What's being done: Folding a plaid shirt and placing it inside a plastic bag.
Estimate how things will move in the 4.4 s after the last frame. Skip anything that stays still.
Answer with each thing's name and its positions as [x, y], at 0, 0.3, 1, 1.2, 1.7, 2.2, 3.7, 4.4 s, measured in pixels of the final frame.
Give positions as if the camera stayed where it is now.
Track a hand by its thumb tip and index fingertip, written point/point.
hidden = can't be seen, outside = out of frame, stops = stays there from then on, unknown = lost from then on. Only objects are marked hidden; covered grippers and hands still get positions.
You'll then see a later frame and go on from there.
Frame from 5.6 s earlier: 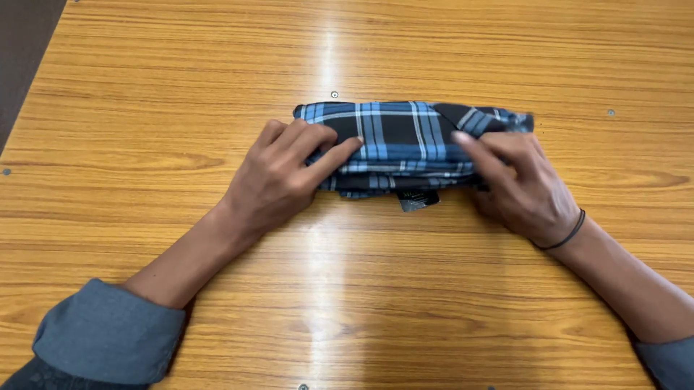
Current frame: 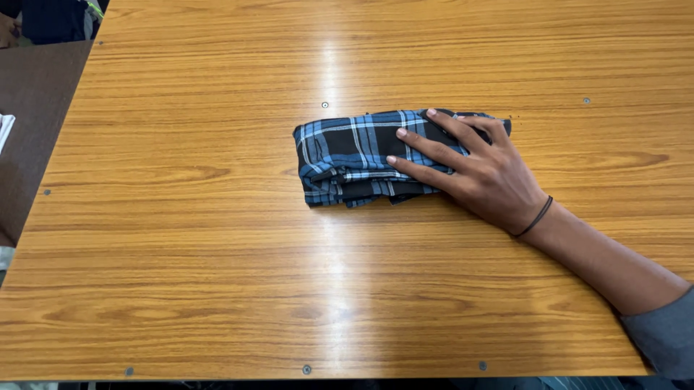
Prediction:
blue and black plaid shirt: [385, 157] [396, 134] [442, 64] [432, 71] [439, 71] [437, 71] [399, 95] [408, 112]
clear plastic bag: hidden hidden [189, 106] [207, 138] [161, 128] [241, 127] [204, 148] [185, 132]
clear plastic bag: hidden hidden hidden hidden hidden [45, 104] [183, 97] [190, 95]
right hand: [425, 182]/[392, 167] [425, 162]/[399, 146] [479, 109]/[465, 75] [481, 113]/[466, 76] [487, 112]/[473, 76] [487, 108]/[476, 77] [451, 118]/[439, 95] [451, 135]/[420, 116]

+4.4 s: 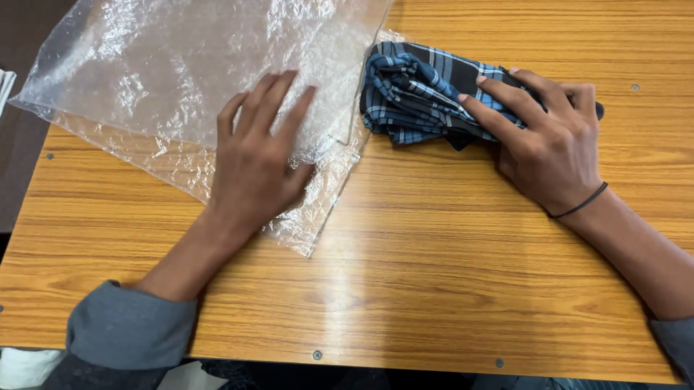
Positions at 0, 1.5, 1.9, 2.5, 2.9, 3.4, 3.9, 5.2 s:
blue and black plaid shirt: [450, 95] [444, 88] [444, 93] [443, 88] [484, 40] [478, 43] [547, 16] [436, 62]
clear plastic bag: [211, 128] [211, 128] [211, 128] [211, 128] [231, 95] [240, 100] [245, 103] [225, 114]
clear plastic bag: [206, 65] hidden [180, 388] stops
right hand: [496, 125]/[465, 101] [486, 119]/[461, 99] [487, 121]/[462, 100] [493, 117]/[464, 96] [533, 84]/[530, 61] [537, 83]/[540, 61] [577, 47]/[586, 19] [516, 86]/[521, 65]

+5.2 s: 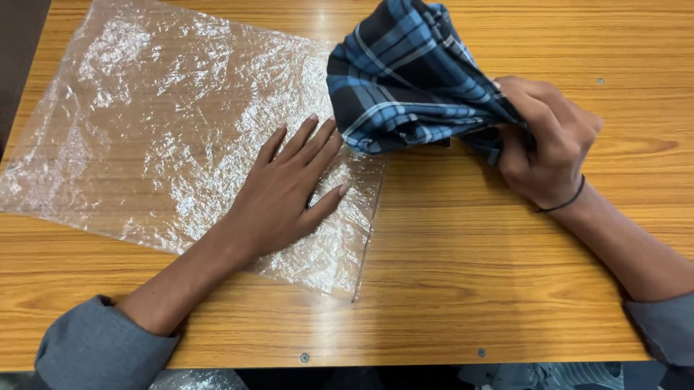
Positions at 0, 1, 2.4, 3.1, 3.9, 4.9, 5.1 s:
blue and black plaid shirt: [418, 85] [431, 110] [392, 150] [427, 108] [437, 74] [402, 31] [402, 31]
clear plastic bag: [201, 146] [197, 134] [423, 152] [440, 134] [466, 108] [430, 95] [419, 89]
left hand: [346, 187]/[341, 131] [322, 172]/[347, 128] [539, 307]/[613, 283] [348, 195]/[354, 148] [404, 277]/[402, 263] [311, 170]/[330, 141] [321, 176]/[322, 154]
right hand: [497, 108]/[502, 90] [521, 109]/[501, 98] [468, 154]/[485, 95] [426, 201]/[426, 129] [458, 124]/[443, 80] [583, 126]/[569, 102] [529, 170]/[523, 138]

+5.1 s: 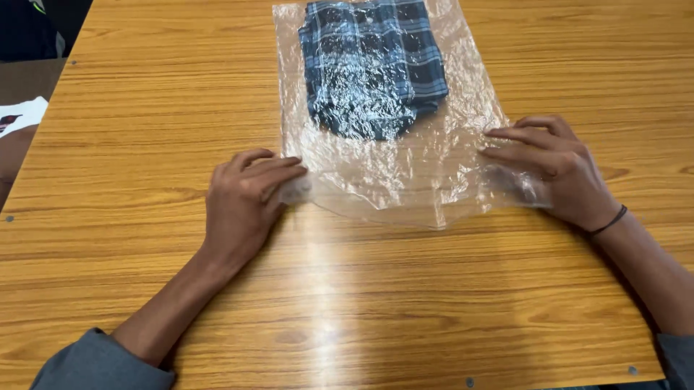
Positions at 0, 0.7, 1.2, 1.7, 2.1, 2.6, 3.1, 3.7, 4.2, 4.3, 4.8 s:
blue and black plaid shirt: [371, 67] [374, 105] [373, 147] [381, 240] [393, 231] [397, 238] [399, 237] [399, 235] [374, 214] [364, 204] [363, 195]
clear plastic bag: [390, 114] [378, 113] [379, 149] [381, 245] [401, 228] [405, 230] [407, 231] [406, 229] [387, 214] [383, 214] [371, 210]
left hand: [307, 195]/[307, 175] [275, 158]/[250, 121] [281, 195]/[273, 159] [251, 169]/[237, 171] [293, 188]/[300, 155] [357, 268]/[364, 200] [356, 268]/[365, 201] [356, 270]/[364, 201] [318, 229]/[319, 156] [270, 172]/[257, 123] [297, 192]/[284, 141]
right hand: [496, 181]/[487, 153] [485, 169]/[494, 141] [471, 203]/[469, 153] [488, 176]/[485, 155] [494, 172]/[467, 146] [447, 231]/[428, 170] [447, 232]/[429, 173] [446, 232]/[427, 172] [460, 219]/[443, 166] [474, 203]/[463, 172] [465, 211]/[452, 152]

